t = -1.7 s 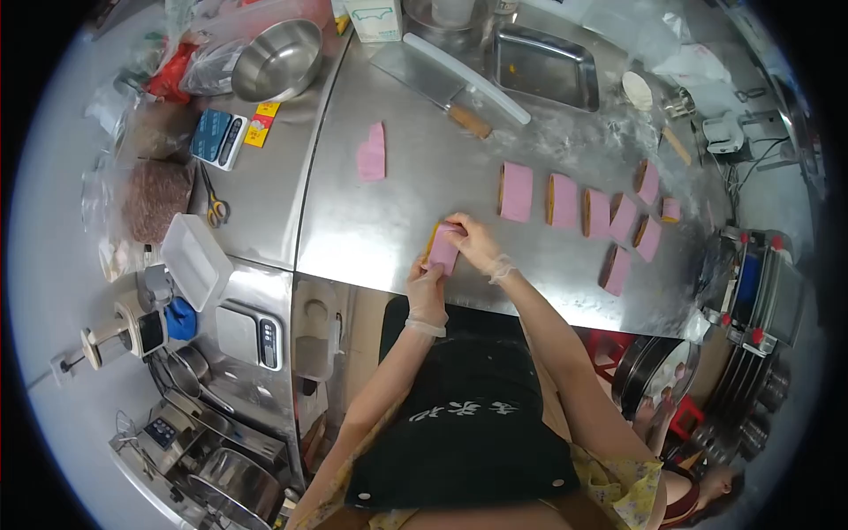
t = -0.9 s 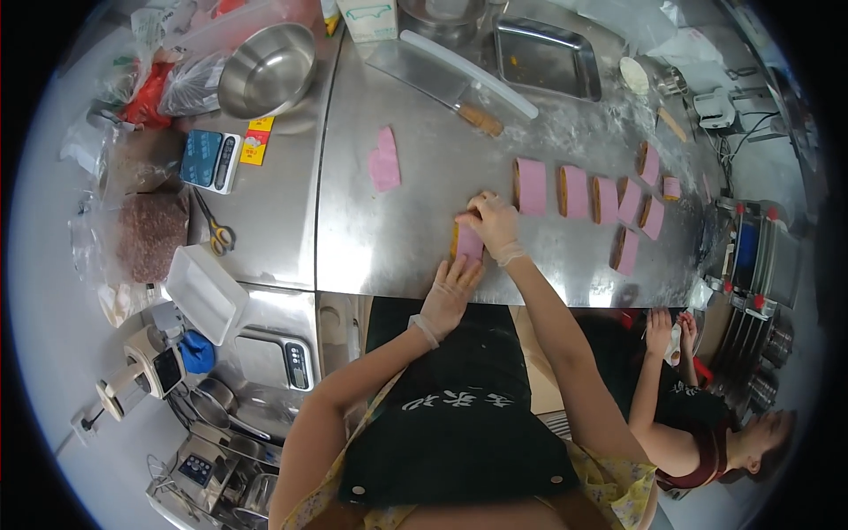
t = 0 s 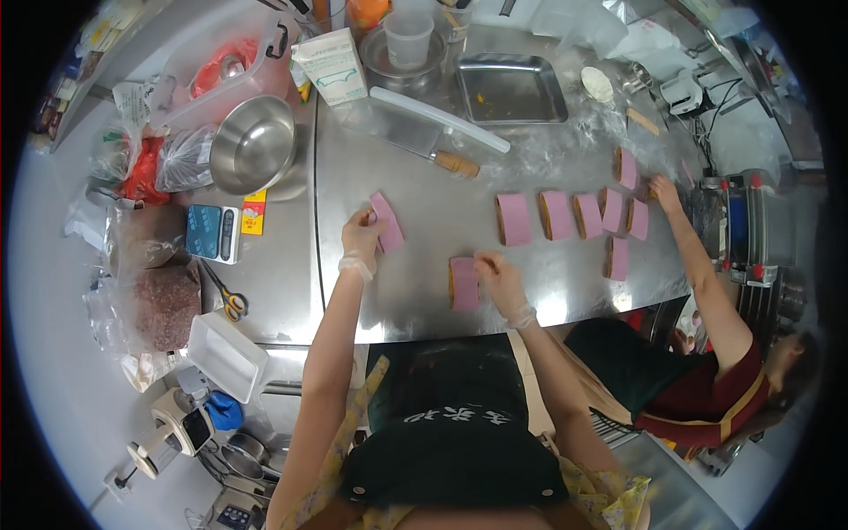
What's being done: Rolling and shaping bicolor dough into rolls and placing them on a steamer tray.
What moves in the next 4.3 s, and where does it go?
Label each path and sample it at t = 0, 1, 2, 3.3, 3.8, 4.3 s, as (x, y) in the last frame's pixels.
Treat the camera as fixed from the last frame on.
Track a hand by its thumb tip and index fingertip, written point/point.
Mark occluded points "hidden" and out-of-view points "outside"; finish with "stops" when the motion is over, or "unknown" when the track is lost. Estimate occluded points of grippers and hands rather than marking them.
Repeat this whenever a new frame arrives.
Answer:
pink dough scrap strip: (386, 221) (396, 287) (400, 285) (405, 287) (393, 297) (389, 308)
cleaver with wooden handle: (412, 136) (412, 136) (405, 300) (419, 185) stops
white rolling pin: (441, 117) (432, 114) (440, 115) (440, 115) (435, 126) (390, 281)
left hand: (386, 223)/(377, 210) (398, 296)/(380, 277) (396, 295)/(381, 272) (403, 276)/(399, 260) (389, 295)/(386, 280) (377, 306)/(363, 294)
right hand: (477, 267)/(478, 260) (456, 141)/(455, 121) (428, 352)/(431, 331) (454, 166)/(459, 146) (469, 158)/(472, 147) (433, 311)/(430, 288)

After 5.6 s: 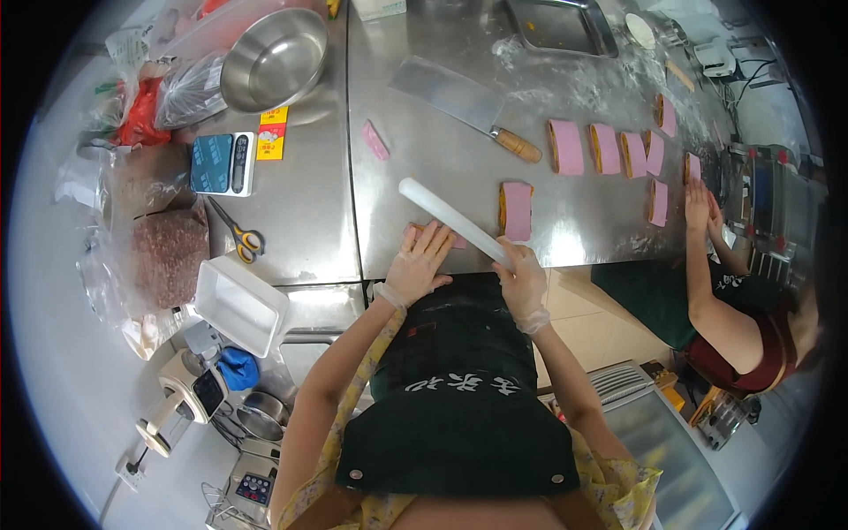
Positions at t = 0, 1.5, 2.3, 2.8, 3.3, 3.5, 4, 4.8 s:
pink dough scrap strip: (444, 238) (438, 232) (444, 242) (406, 218) stops
white rolling pin: (458, 224) (429, 244) (496, 216) (425, 231) (430, 237) stops
left hand: (451, 281)/(450, 236) (404, 249)/(416, 216) (428, 243)/(417, 233) (392, 181)/(359, 145) (465, 219)/(466, 171) unknown
right hand: (499, 265)/(506, 239) (474, 261)/(469, 238) (521, 265)/(533, 242) (474, 282)/(480, 252) (459, 288)/(466, 257) (460, 290)/(466, 257) (461, 286)/(468, 253) (465, 282)/(474, 249)

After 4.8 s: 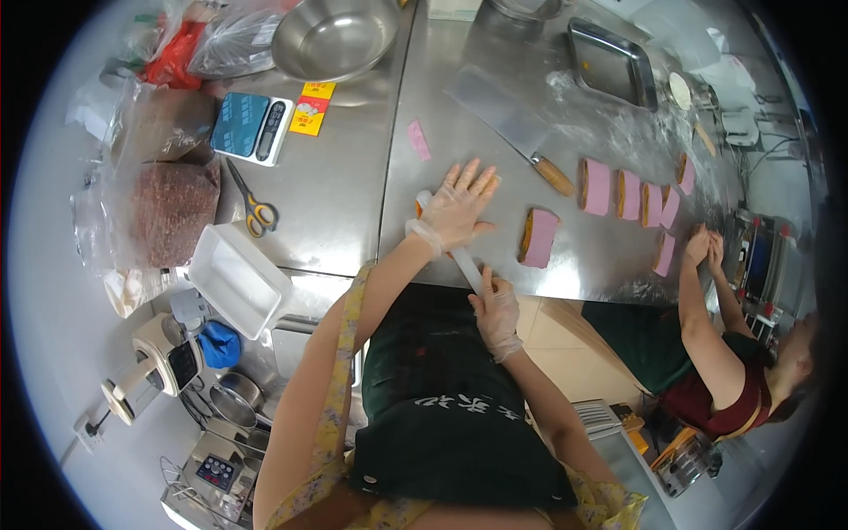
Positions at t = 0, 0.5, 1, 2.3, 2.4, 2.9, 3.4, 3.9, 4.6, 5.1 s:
pink dough scrap strip: (438, 224) (438, 224) (438, 224) (493, 267) (503, 265) (534, 238) (542, 236) stops
white rolling pin: (453, 245) (450, 253) (467, 234) (459, 128) stops
left hand: (494, 227)/(495, 180) (478, 234)/(482, 185) (500, 184)/(497, 146) (492, 245)/(490, 237) (502, 241)/(501, 233) (537, 211)/(536, 203) (461, 210)/(458, 196) (431, 223)/(434, 196) (491, 259)/(504, 226) (508, 268)/(527, 241)
right hand: (472, 297)/(489, 267) (464, 302)/(477, 268) (480, 282)/(496, 248) (480, 286)/(486, 277) (489, 289)/(496, 280) (526, 265)/(535, 262) (540, 279)/(545, 266) (508, 275)/(510, 259) (539, 292)/(543, 279) (563, 300)/(569, 285)

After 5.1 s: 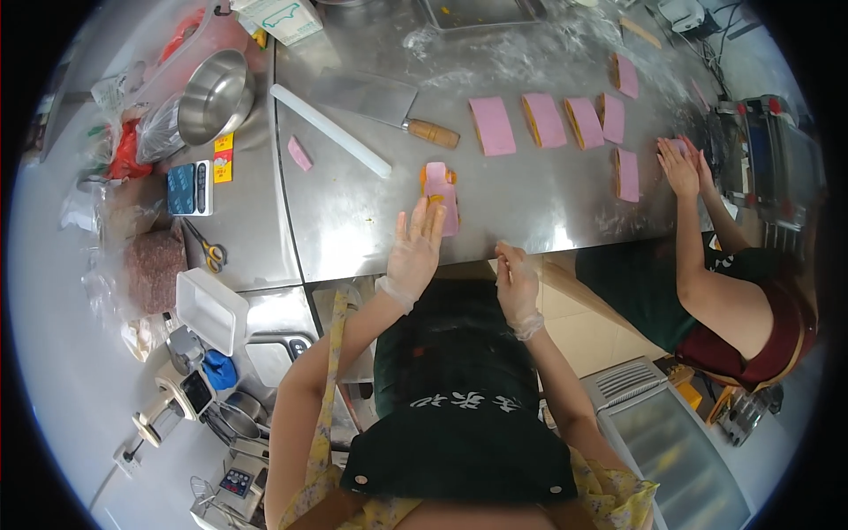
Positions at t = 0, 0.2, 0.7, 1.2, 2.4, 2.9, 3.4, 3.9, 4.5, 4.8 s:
pink and yellow layered dough slab: (440, 199) (440, 199) (444, 202) (442, 204) (441, 204) (445, 208) (444, 216) (444, 218) (448, 219) (448, 199)
left hand: (430, 242)/(440, 209) (432, 252)/(442, 220) (438, 199)/(429, 162) (382, 183)/(387, 152) (428, 203)/(432, 186) (439, 199)/(433, 180) (431, 212)/(439, 180) (439, 226)/(443, 189) (444, 250)/(441, 186) (445, 223)/(440, 167)
right hand: (501, 260)/(499, 242) (495, 234)/(490, 218) (449, 181)/(444, 162) (449, 188)/(444, 170) (450, 197)/(442, 176) (449, 200)/(450, 179) (452, 212)/(444, 187) (457, 221)/(446, 196) (452, 238)/(443, 199) (452, 218)/(444, 181)

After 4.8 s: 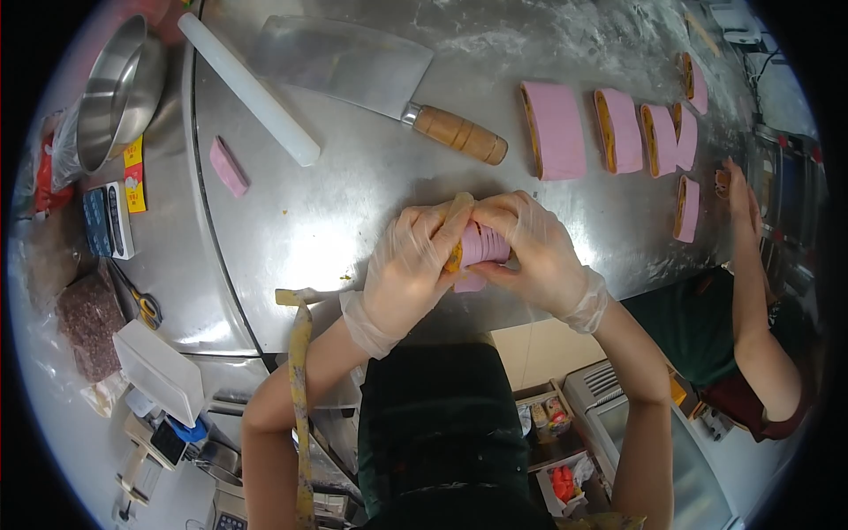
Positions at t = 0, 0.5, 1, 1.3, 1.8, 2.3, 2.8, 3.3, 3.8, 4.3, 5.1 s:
pink and yellow layered dough slab: (477, 248) (479, 264) (474, 286) (470, 300) (468, 294) (466, 284) (474, 280) (463, 281) (476, 278) (467, 282) (474, 254)
left hand: (465, 277)/(471, 200) (450, 283)/(484, 229) (460, 317)/(487, 253) (461, 325)/(480, 263) (481, 371)/(434, 250) (407, 328)/(373, 235) (445, 269)/(390, 227) (403, 288)/(374, 242) (471, 318)/(438, 224) (383, 326)/(359, 244) (368, 337)/(343, 265)
right hand: (479, 273)/(474, 219) (474, 295)/(472, 229) (473, 318)/(472, 250) (472, 319)/(466, 270) (490, 334)/(491, 255) (453, 325)/(463, 249) (466, 316)/(477, 238) (450, 327)/(460, 261) (523, 303)/(512, 229) (458, 316)/(462, 240) (443, 303)/(482, 208)

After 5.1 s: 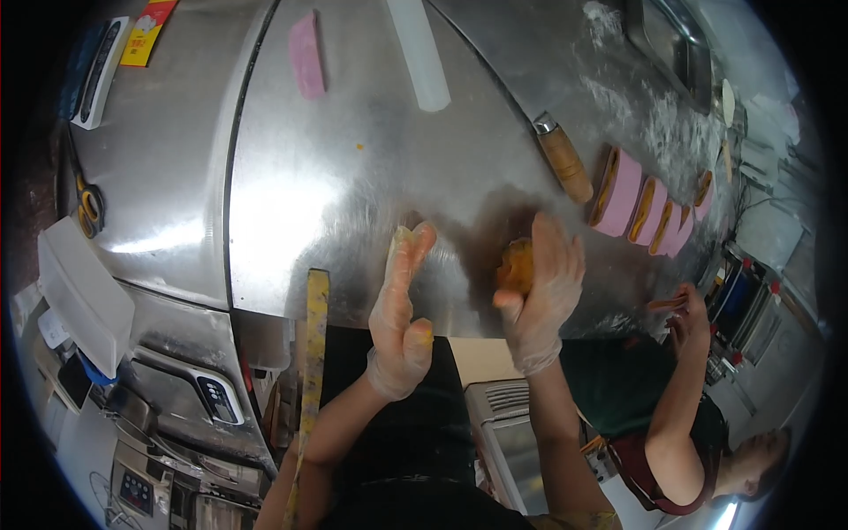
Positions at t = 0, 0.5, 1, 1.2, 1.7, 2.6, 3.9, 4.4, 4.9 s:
pink and yellow layered dough slab: (518, 268) (519, 269) (530, 283) (525, 281) (532, 282) (523, 281) (501, 286) (576, 333) (608, 369)
left hand: (423, 330)/(399, 235) (419, 336)/(399, 240) (539, 330)/(503, 213) (529, 325)/(483, 205) (471, 320)/(450, 197) (490, 316)/(506, 241) (471, 291)/(441, 196) (471, 254)/(465, 199) (645, 354)/(643, 285)
right hand: (477, 305)/(540, 230) (476, 303)/(543, 223) (568, 330)/(562, 250) (592, 331)/(578, 250) (522, 336)/(581, 253) (524, 341)/(544, 250) (488, 304)/(514, 245) (598, 356)/(555, 278) (615, 372)/(605, 325)

